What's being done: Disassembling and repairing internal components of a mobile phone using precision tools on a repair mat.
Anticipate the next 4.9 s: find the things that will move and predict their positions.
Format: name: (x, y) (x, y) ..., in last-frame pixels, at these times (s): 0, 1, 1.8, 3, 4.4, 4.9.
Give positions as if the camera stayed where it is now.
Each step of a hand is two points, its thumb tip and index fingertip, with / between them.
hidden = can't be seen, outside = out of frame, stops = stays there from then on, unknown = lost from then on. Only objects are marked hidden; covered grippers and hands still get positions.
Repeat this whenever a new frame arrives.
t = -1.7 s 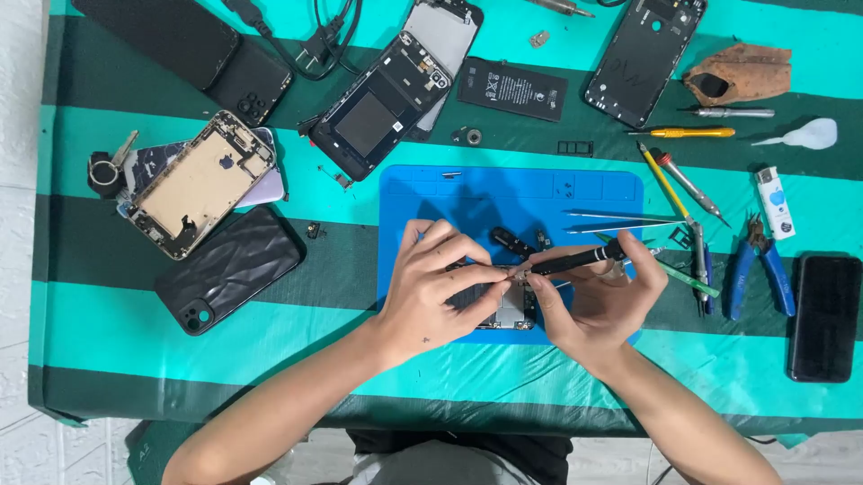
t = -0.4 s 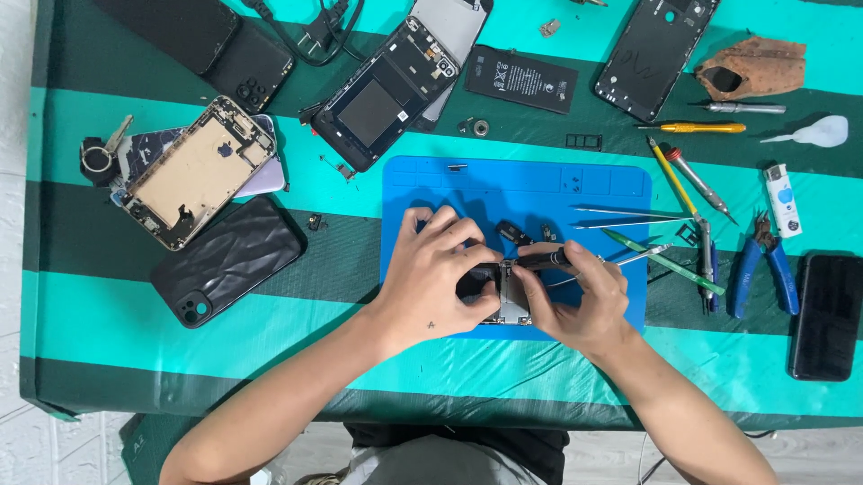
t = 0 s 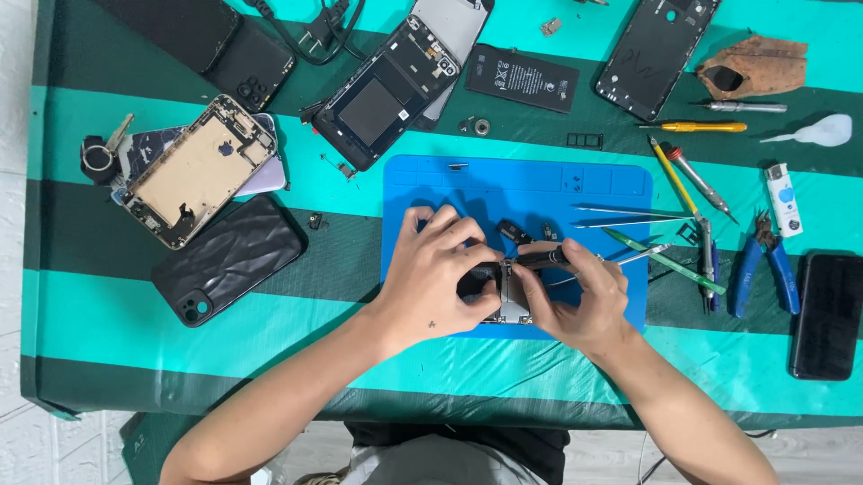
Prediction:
opened phone with exposed battery: (485, 295) (493, 295) (478, 295) (474, 300) (487, 297) (498, 277)
black and silver precision screwdriver: (542, 257) (551, 279) (557, 391) (540, 346) (620, 235) (613, 292)
left hand: (490, 282)/(493, 266) (491, 282)/(492, 267) (487, 286)/(486, 270) (475, 239)/(483, 264) (479, 335)/(487, 267) (478, 297)/(511, 245)
right hand: (522, 267)/(569, 238) (512, 264)/(541, 243) (519, 278)/(545, 267) (512, 264)/(548, 252) (614, 213)/(598, 181) (594, 233)/(565, 209)

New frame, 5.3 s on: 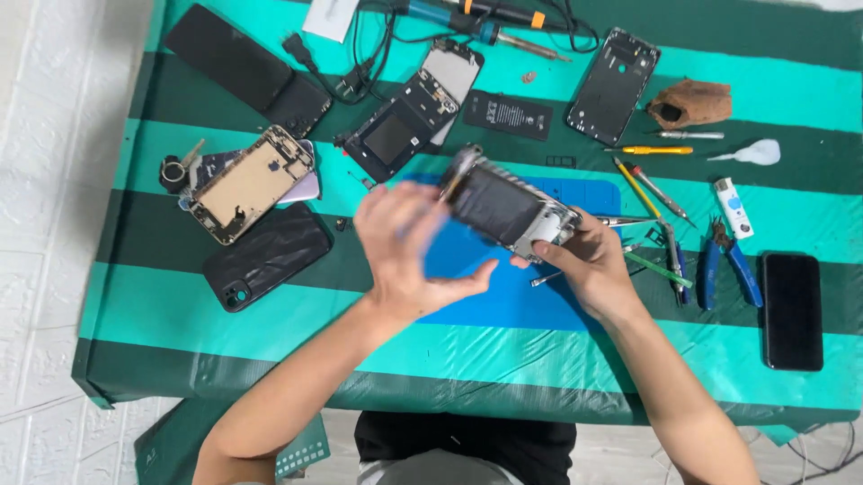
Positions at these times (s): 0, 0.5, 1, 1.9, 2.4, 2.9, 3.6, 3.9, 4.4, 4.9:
opened phone with exposed battery: (507, 206) (497, 231) (495, 245) (421, 197) (451, 210) (489, 214) (483, 202) (480, 200) (495, 210) (510, 236)
left hand: (496, 255)/(448, 201) (484, 241)/(482, 211) (483, 244)/(486, 217) (406, 180)/(405, 167) (430, 203)/(435, 169) (483, 243)/(468, 173) (477, 226)/(463, 173) (475, 228)/(463, 178) (464, 231)/(474, 212) (478, 245)/(489, 229)
right hand: (524, 248)/(530, 225) (501, 284)/(512, 251) (513, 270)/(500, 263) (528, 256)/(535, 240) (523, 251)/(525, 240) (528, 271)/(525, 238) (532, 259)/(531, 216) (520, 260)/(518, 216) (549, 238)/(544, 208) (543, 244)/(537, 242)

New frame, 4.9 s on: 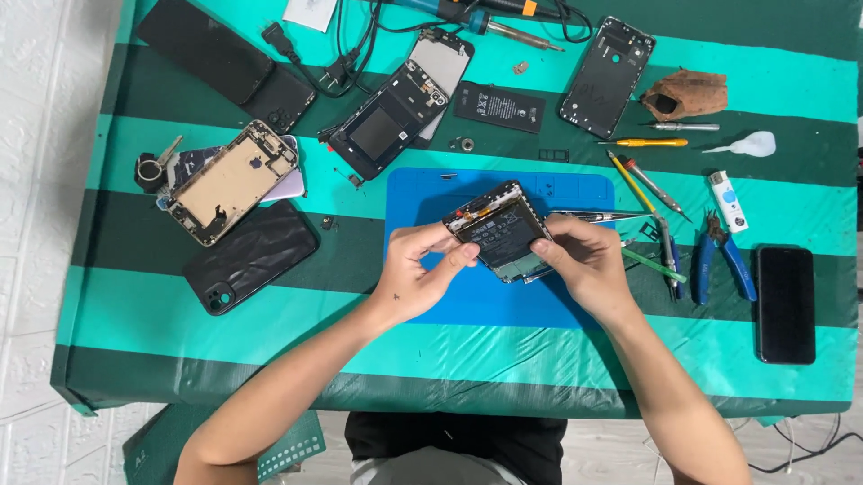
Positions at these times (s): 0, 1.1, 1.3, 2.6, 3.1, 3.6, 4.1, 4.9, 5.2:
opened phone with exposed battery: (502, 234) (437, 215) (451, 223) (493, 262) (505, 267) (508, 267) (509, 267) (513, 269) (515, 271)
small circuit board: hidden (525, 228) (525, 236) (565, 236) (544, 234) (531, 234) (530, 234) (537, 239) (540, 243)
left hand: (469, 244)/(480, 227) (413, 192)/(435, 193) (427, 211)/(442, 211) (485, 263)/(499, 213) (492, 273)/(509, 212) (494, 278)/(513, 215) (496, 278)/(514, 215) (498, 284)/(518, 225) (499, 285)/(521, 229)
right hand: (535, 241)/(529, 240) (533, 244)/(537, 238) (539, 253)/(539, 241) (567, 241)/(566, 228) (561, 237)/(566, 227) (552, 235)/(555, 228) (555, 234)/(549, 233) (561, 237)/(556, 233) (565, 238)/(559, 236)

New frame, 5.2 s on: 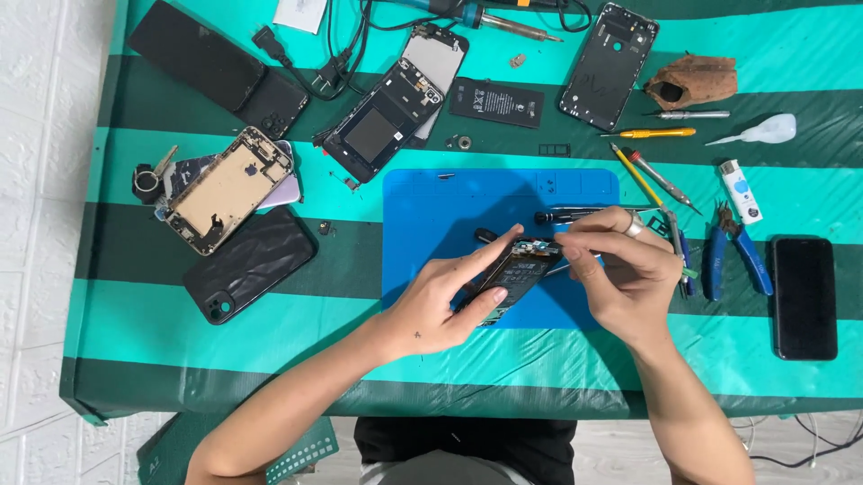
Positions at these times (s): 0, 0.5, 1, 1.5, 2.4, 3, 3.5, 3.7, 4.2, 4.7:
left hand: (498, 291)/(518, 233) (497, 293)/(517, 232) (498, 293)/(517, 234) (499, 292)/(520, 235) (499, 293)/(519, 237) (487, 275)/(512, 247) (485, 274)/(527, 254) (483, 274)/(528, 256) (486, 275)/(522, 254) (503, 269)/(509, 236)
right hand: (566, 240)/(559, 239) (568, 237)/(558, 242) (569, 235)/(557, 239) (569, 237)/(550, 246) (548, 255)/(532, 251) (557, 257)/(543, 250) (552, 259)/(546, 264) (552, 254)/(545, 259) (551, 257)/(544, 256) (538, 257)/(541, 258)

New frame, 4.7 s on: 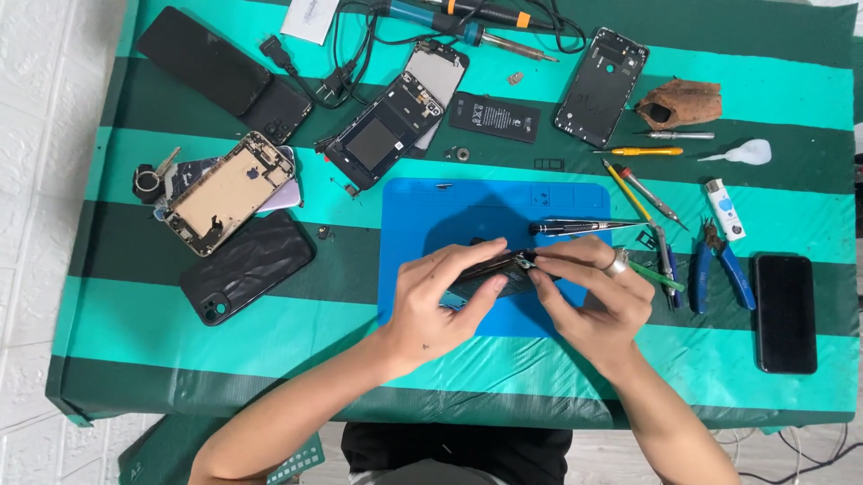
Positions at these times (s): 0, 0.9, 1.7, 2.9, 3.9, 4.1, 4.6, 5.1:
opened phone with exposed battery: (496, 275) (497, 290) (496, 292) (495, 292) (495, 281) (495, 282) (494, 286) (494, 290)
small circuit board: (523, 261) (518, 287) (519, 285) (515, 287) (518, 274) (518, 277) (511, 284) (505, 254)
left hand: (499, 276)/(505, 244) (499, 283)/(510, 287) (503, 281)/(513, 288) (501, 285)/(506, 293) (499, 271)/(515, 267) (503, 272)/(516, 267) (499, 274)/(503, 268) (479, 252)/(482, 245)
right hand: (532, 265)/(536, 266) (526, 291)/(527, 293) (527, 290)/(527, 297) (523, 288)/(522, 295) (529, 275)/(535, 269) (526, 276)/(536, 268) (519, 288)/(532, 268) (529, 265)/(537, 245)

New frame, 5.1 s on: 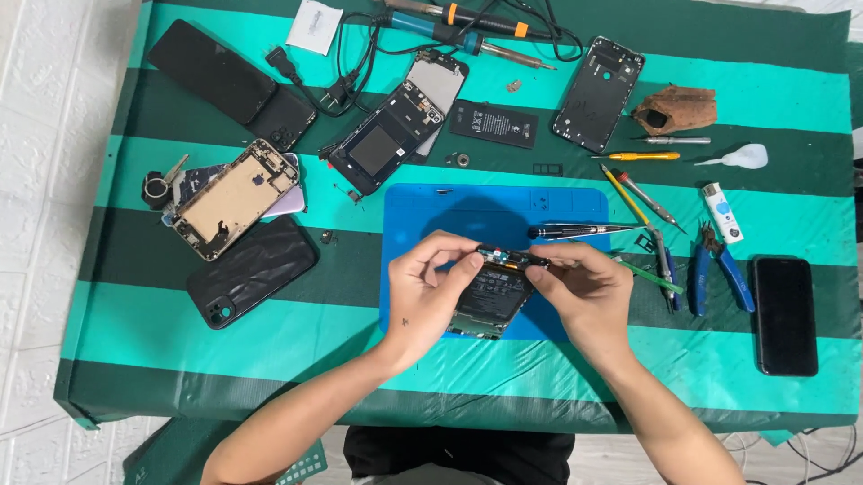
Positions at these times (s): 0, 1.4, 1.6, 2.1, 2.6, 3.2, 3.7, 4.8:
opened phone with exposed battery: (494, 292) (489, 273) (487, 277) (484, 291) (483, 296) (490, 294) (491, 300) (485, 302)
small circuit board: (504, 257) (509, 229) (507, 239) (499, 277) (496, 287) (503, 288) (504, 293) (499, 298)
left hand: (478, 255)/(482, 248) (482, 249)/(492, 228) (489, 257)/(491, 244) (485, 274)/(484, 279) (486, 283)/(486, 288) (489, 288)/(490, 288) (499, 295)/(501, 290) (493, 298)/(497, 293)
right hand: (529, 268)/(536, 248) (535, 244)/(527, 236) (533, 253)/(527, 242) (522, 290)/(520, 277) (516, 299)/(514, 288) (512, 304)/(521, 284) (515, 297)/(525, 287) (502, 310)/(510, 295)

